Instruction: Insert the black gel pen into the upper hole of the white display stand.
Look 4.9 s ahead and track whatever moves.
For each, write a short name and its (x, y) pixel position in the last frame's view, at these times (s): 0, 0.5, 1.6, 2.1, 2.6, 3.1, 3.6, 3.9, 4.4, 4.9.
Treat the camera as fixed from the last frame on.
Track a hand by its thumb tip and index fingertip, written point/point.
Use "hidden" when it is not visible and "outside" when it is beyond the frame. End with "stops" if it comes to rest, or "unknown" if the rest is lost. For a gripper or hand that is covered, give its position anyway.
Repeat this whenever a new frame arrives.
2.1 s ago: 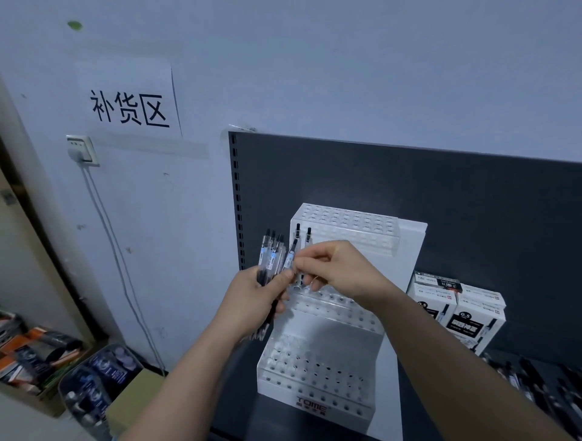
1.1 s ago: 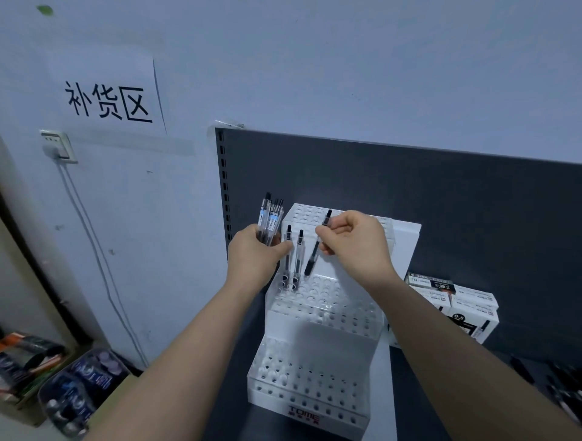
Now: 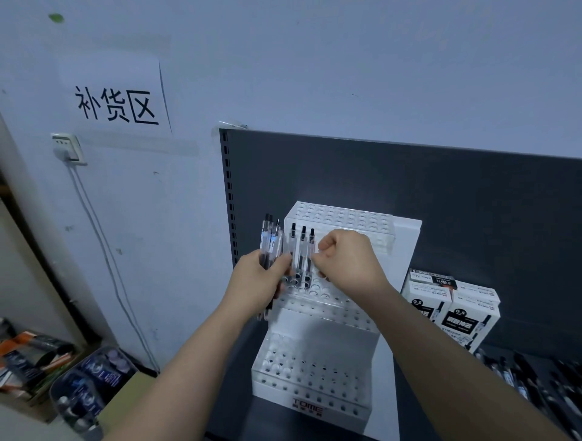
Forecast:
bunch of black gel pens: (269, 252) (274, 264) (281, 268) (298, 270) (284, 267) (289, 265) (302, 265) (297, 264) (306, 262) (317, 267)
black gel pen: hidden hidden hidden (327, 263) (342, 249) (331, 263) stops
black gel pen: hidden hidden hidden hidden hidden hidden (350, 251) (352, 254) (343, 264) (344, 264)
left hand: (289, 254)/(288, 271) (297, 266)/(306, 280) (292, 270)/(280, 288) (316, 277)/(316, 292) (288, 272)/(278, 284) (296, 268)/(295, 285) (309, 269)/(307, 285) (298, 268)/(293, 285) (310, 269)/(310, 287) (320, 274)/(316, 291)
right hand: (317, 252)/(318, 251) (336, 235)/(334, 240) (331, 247)/(338, 259) (334, 258)/(330, 261) (350, 236)/(351, 244) (338, 253)/(349, 270) (363, 237)/(361, 251) (363, 241)/(367, 259) (351, 252)/(363, 271) (388, 234)/(391, 245)

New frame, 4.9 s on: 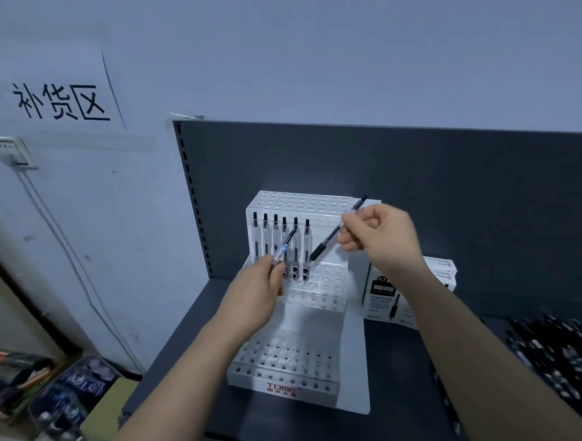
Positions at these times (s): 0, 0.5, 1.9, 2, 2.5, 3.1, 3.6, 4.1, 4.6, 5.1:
black gel pen: (338, 229) (320, 229) (316, 249) stops
black gel pen: hidden hidden (337, 240) (349, 235) (333, 243) (329, 250) stops
bunch of black gel pens: hidden hidden hidden hidden hidden hidden hidden (465, 369) (460, 361) (463, 354)
left hand: (283, 261)/(281, 277) (280, 262)/(270, 279) (305, 264)/(301, 270) (295, 270)/(286, 264) (283, 269)/(269, 271) (283, 270)/(268, 278) (288, 268)/(274, 271) (429, 321)/(407, 322) (468, 364)/(438, 349) (461, 360)/(454, 370)
right hand: (344, 215)/(349, 226) (328, 215)/(337, 240) (345, 219)/(347, 229) (354, 214)/(360, 223) (334, 228)/(343, 238) (337, 240)/(339, 250) (341, 249)/(353, 248) (460, 335)/(461, 324) (485, 371)/(478, 341) (489, 372)/(479, 339)

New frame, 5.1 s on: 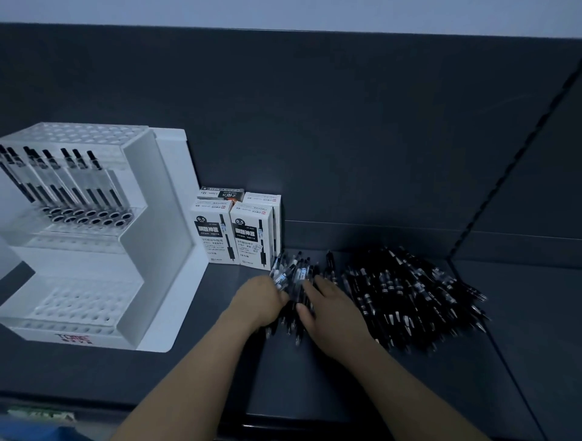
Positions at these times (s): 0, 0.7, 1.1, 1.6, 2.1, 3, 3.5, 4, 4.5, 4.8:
bunch of black gel pens: (278, 286) (186, 230) (38, 196) (7, 202) outside outside outside outside outside outside
black gel pen: hidden (222, 214) (119, 163) (99, 183) (98, 190) (73, 181) (58, 176) stops
black gel pen: hidden hidden hidden hidden hidden (4, 182) outside (16, 194) stops
left hand: (282, 292)/(271, 302) (208, 247)/(203, 250) (58, 218)/(45, 223) (31, 218)/(12, 224) (20, 214)/(9, 222) outside outside outside outside outside
right hand: (298, 300)/(303, 271) (229, 199)/(236, 218) (135, 141)/(135, 159) (121, 172)/(124, 180) (124, 187)/(137, 205) outside/(22, 168) (2, 151)/(7, 165) (16, 175)/(31, 187) outside (15, 132)/(19, 139)

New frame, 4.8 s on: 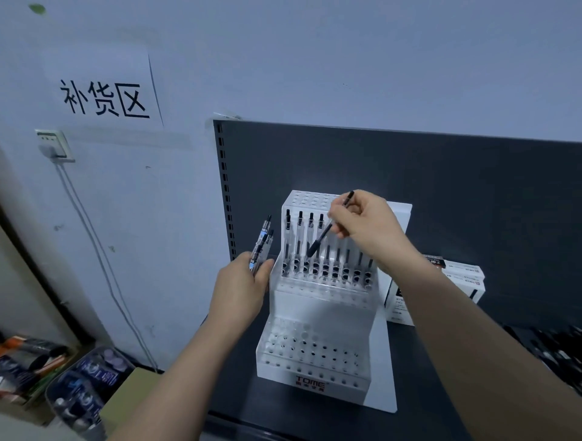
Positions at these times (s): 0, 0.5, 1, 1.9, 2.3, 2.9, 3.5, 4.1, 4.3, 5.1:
bunch of black gel pens: (260, 249) (268, 255) (268, 255) (271, 248) (278, 254) (274, 259) (289, 263) (278, 263) (280, 266) (276, 260)
black gel pen: (330, 225) (311, 234) (307, 225) (297, 246) stops
black gel pen: hidden hidden hidden hidden (329, 229) (312, 241) (309, 244) stops
black gel pen: hidden hidden hidden hidden hidden hidden (307, 245) (339, 228) (326, 227) (318, 249)
left hand: (267, 257)/(259, 274) (276, 264)/(266, 277) (277, 265)/(266, 279) (281, 256)/(270, 276) (281, 259)/(279, 276) (284, 270)/(278, 271) (299, 263)/(299, 281) (281, 263)/(277, 271) (283, 266)/(280, 265) (283, 259)/(278, 273)
right hand: (334, 207)/(331, 211) (317, 215)/(310, 218) (321, 202)/(312, 206) (302, 248)/(303, 261) (341, 214)/(337, 229) (323, 225)/(325, 240) (308, 248)/(310, 262) (340, 216)/(346, 225) (327, 214)/(336, 225) (320, 241)/(330, 258)

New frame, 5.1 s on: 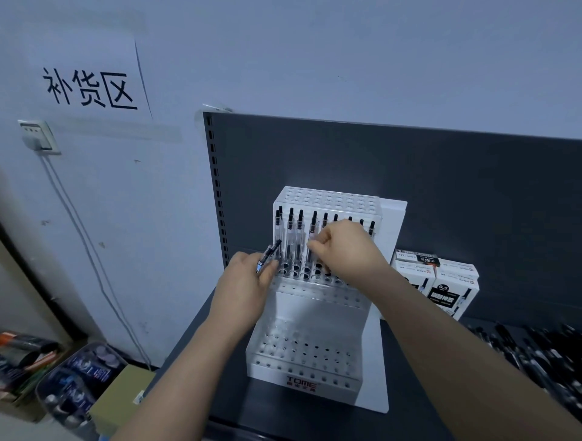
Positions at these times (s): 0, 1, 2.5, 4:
bunch of black gel pens: (266, 258) (281, 271) (281, 269) hidden
black gel pen: hidden (325, 227) (322, 247) (321, 249)
left hand: (274, 258)/(269, 272) (281, 270)/(281, 257) (277, 267)/(280, 257) (293, 264)/(276, 269)
right hand: (312, 239)/(323, 256) (328, 213)/(323, 211) (323, 235)/(330, 239) (372, 209)/(376, 215)

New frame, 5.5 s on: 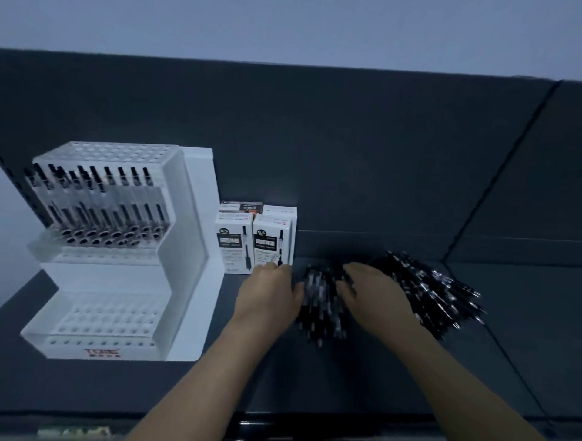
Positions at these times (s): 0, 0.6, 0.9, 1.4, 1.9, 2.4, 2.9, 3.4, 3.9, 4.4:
bunch of black gel pens: (314, 302) (316, 299) (315, 300) (311, 299) (305, 294) (287, 282) (211, 253) (29, 213) (29, 212) (42, 218)
black gel pen: hidden hidden hidden hidden hidden hidden (229, 235) (128, 232) (146, 186) (126, 209)
left hand: (302, 277)/(286, 279) (324, 297)/(309, 302) (327, 291)/(305, 294) (332, 303)/(292, 285) (306, 295)/(302, 301) (293, 281)/(290, 291) (233, 258)/(227, 269) (80, 220)/(66, 238) (56, 224)/(42, 239) (57, 231)/(51, 240)
right hand: (339, 279)/(345, 273) (343, 298)/(336, 294) (344, 299)/(338, 288) (342, 302)/(337, 295) (332, 297)/(341, 310) (323, 279)/(322, 285) (236, 213)/(231, 215) (165, 236)/(162, 233) (141, 170)/(143, 174) (127, 193)/(129, 203)

